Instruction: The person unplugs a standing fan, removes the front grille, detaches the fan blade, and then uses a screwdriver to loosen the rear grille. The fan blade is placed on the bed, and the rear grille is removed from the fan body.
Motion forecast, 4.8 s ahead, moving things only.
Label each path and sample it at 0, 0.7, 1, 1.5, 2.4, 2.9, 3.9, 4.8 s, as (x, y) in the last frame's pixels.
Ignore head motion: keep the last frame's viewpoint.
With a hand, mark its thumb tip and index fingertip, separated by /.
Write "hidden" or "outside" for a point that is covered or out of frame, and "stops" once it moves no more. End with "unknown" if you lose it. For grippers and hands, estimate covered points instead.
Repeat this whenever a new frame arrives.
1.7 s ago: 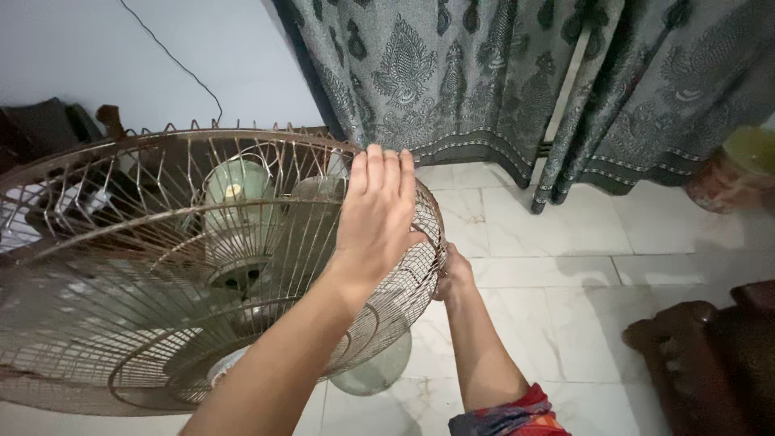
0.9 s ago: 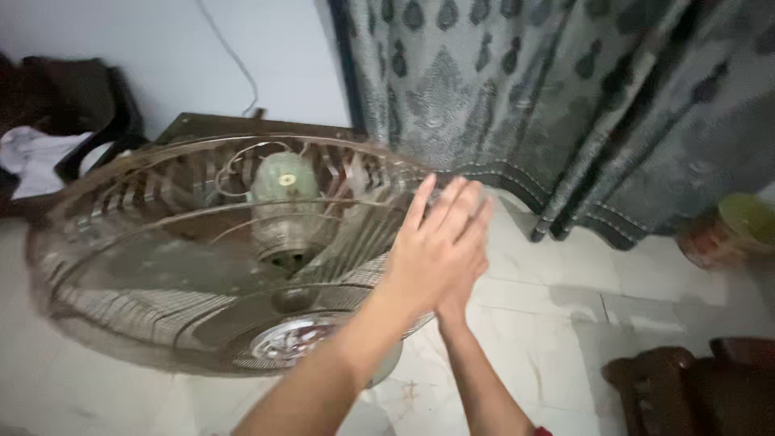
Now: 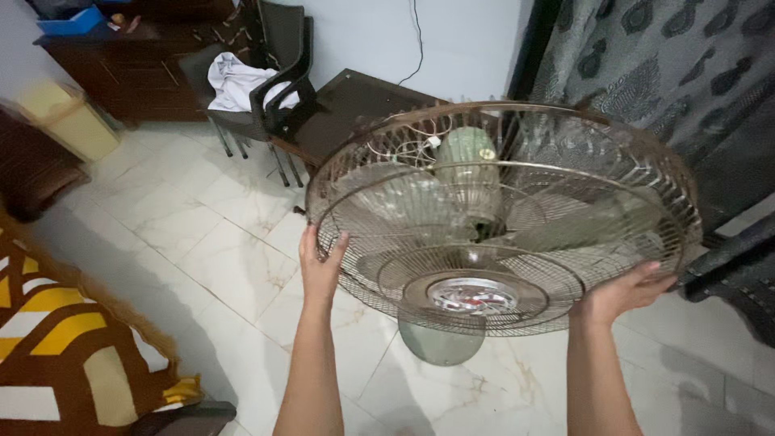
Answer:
round wire front fan grille: (490, 248) (491, 251) (491, 251) (491, 251) (491, 251) (491, 251) (491, 251) (467, 233)
round chrome grille center cap: (472, 296) (460, 285) (460, 285) (460, 285) (460, 285) (460, 285) hidden (436, 284)
left hand: (346, 236)/(314, 221) (324, 251)/(303, 227) (337, 262)/(335, 252) (345, 242)/(358, 242) (336, 243)/(344, 243) (341, 245)/(350, 239) (308, 212)/(300, 190) (334, 199)/(307, 190)
right hand: (656, 262)/(676, 277) (350, 209)/(323, 155) (332, 225)/(320, 161) (317, 199)/(311, 140) (311, 192)/(299, 144) (303, 200)/(297, 154) (292, 182)/(285, 162) (530, 203)/(607, 176)

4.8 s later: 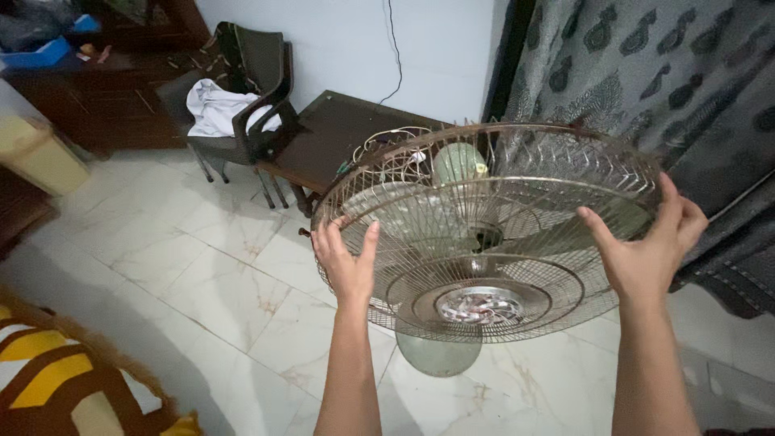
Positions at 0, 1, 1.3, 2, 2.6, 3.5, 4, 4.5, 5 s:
round wire front fan grille: (482, 248) (479, 252) (476, 265) (366, 309) (140, 434) outside outside outside outside
round chrome grille center cap: (480, 305) (477, 325) (476, 354) outside outside outside outside outside outside
left hand: (378, 228)/(345, 221) (375, 229)/(340, 227) (369, 238)/(328, 236) (168, 410)/outside outside outside unknown
right hand: (585, 217)/(664, 185) (590, 227)/(659, 203) (594, 232)/(651, 207) (444, 280)/(497, 229) (126, 396)/(164, 312) outside outside outside outside

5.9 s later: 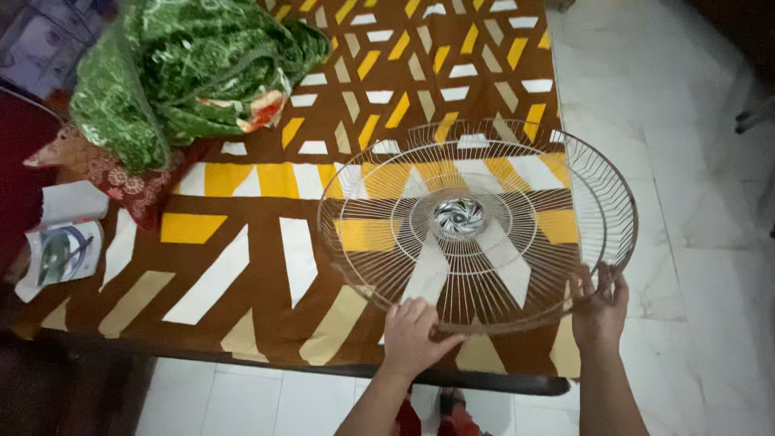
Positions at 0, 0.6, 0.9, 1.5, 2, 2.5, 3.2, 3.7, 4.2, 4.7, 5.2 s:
round wire front fan grille: (472, 224) (460, 240) (459, 239) (465, 218) stops
round chrome grille center cap: (459, 218) (462, 248) (458, 227) (444, 187) (444, 188) (446, 192) stops
left hand: (463, 338)/(431, 326) (459, 342)/(447, 333) (442, 289)/(429, 257) (452, 253)/(419, 205) (455, 258)/(420, 212) (460, 257)/(420, 213) (449, 267)/(418, 216) (446, 269)/(414, 219) (446, 271)/(414, 220) (445, 267)/(414, 216) (447, 266)/(416, 213)
right hand: (598, 282)/(609, 268) (582, 298)/(602, 293) (508, 272)/(517, 248) (461, 203)/(467, 192) (460, 204)/(467, 202) (464, 205)/(469, 204) (472, 250)/(476, 238) (473, 245)/(478, 235) (475, 236)/(477, 232) stops

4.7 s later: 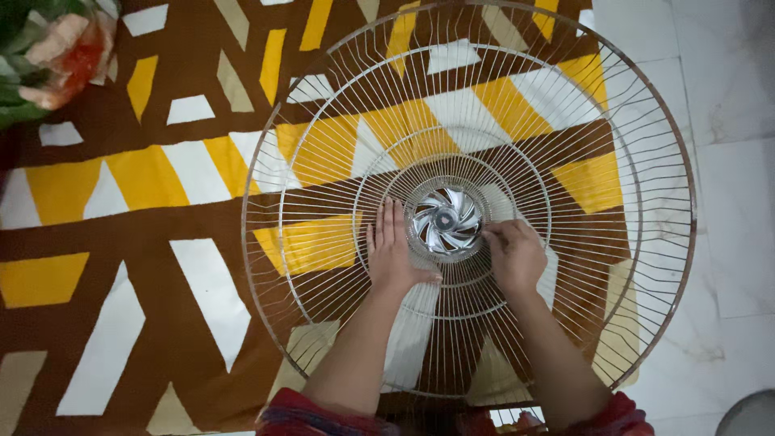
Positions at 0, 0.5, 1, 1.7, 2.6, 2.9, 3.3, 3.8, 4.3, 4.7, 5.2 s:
round wire front fan grille: (463, 214) (467, 210) (483, 191) (486, 222) (359, 195) (346, 205) (241, 194) hidden outside outside outside
round chrome grille center cap: (446, 220) (446, 220) (446, 220) (446, 220) (319, 207) (293, 223) (207, 212) (231, 305) (267, 199) (257, 178) (279, 166)
left hand: (438, 281)/(394, 201) (440, 279)/(398, 196) (430, 253)/(413, 185) (434, 275)/(430, 209) (441, 348)/(436, 275) (424, 369)/(429, 313) (393, 274)/(390, 272) outside/(141, 32) outside outside outside
right hand: (486, 234)/(489, 230) (481, 238)/(485, 228) (430, 197)/(432, 183) (477, 229)/(481, 221) (520, 302)/(531, 298) (507, 291)/(523, 288) (485, 223)/(514, 216) (434, 203)/(509, 141) (354, 185)/(431, 150) (321, 158)/(435, 132) (332, 154)/(426, 107)

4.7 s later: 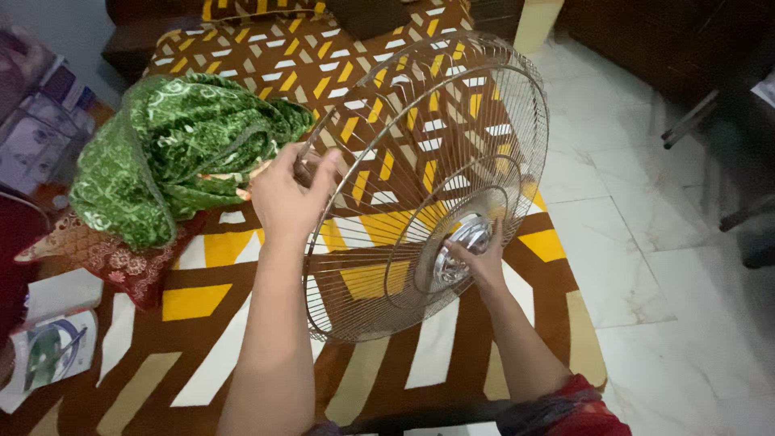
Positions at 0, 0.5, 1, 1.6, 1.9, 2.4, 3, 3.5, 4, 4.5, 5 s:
round wire front fan grille: (426, 194) (413, 199) (373, 200) (381, 221) (387, 231) (362, 285) stops
round chrome grille center cap: (461, 251) (463, 246) (468, 238) (456, 234) (439, 214) (442, 205) (480, 233) (513, 262) (503, 251) (508, 246) (494, 167)
left hand: (337, 158)/(315, 158) (355, 194)/(296, 136) (330, 187)/(266, 147) (314, 213)/(273, 202) (304, 231)/(276, 225) (380, 207)/(380, 192) (444, 207)/(449, 195) (470, 216)/(465, 211) (465, 198)/(465, 189) (463, 194)/(462, 187) (439, 172)/(433, 163)
right hand: (449, 246)/(503, 222) (447, 245)/(493, 210) (471, 225)/(495, 209) (472, 222)/(469, 224) (462, 202)/(452, 212) (504, 198)/(467, 189) (525, 212)/(484, 204) (540, 230)/(501, 218) (562, 215)/(554, 200) (554, 207)/(557, 193) (490, 236)/(497, 224)

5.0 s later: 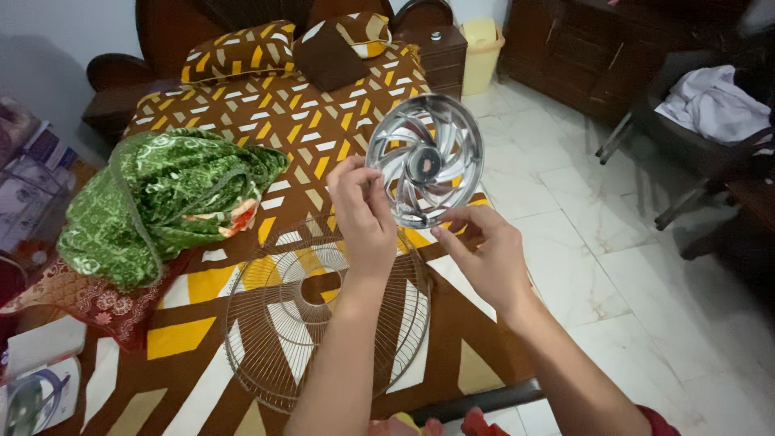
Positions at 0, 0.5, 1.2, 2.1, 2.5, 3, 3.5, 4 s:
round chrome grille center cap: (424, 161) (435, 158) (433, 181) (425, 191) (390, 213) (387, 198) (449, 235) (460, 272)
left hand: (380, 179)/(373, 171) (414, 196)/(366, 166) (403, 200)/(409, 200) (390, 204)/(400, 200) (365, 221)/(372, 220) (330, 245)/(325, 239) (359, 265)/(358, 260) (414, 289)/(414, 269)
right hand: (438, 232)/(443, 220) (464, 215)/(470, 205) (471, 217)/(476, 214) (467, 229)/(468, 217) (438, 218)/(433, 211) (417, 231)/(421, 228) (471, 282)/(474, 285) (496, 320)/(512, 317)

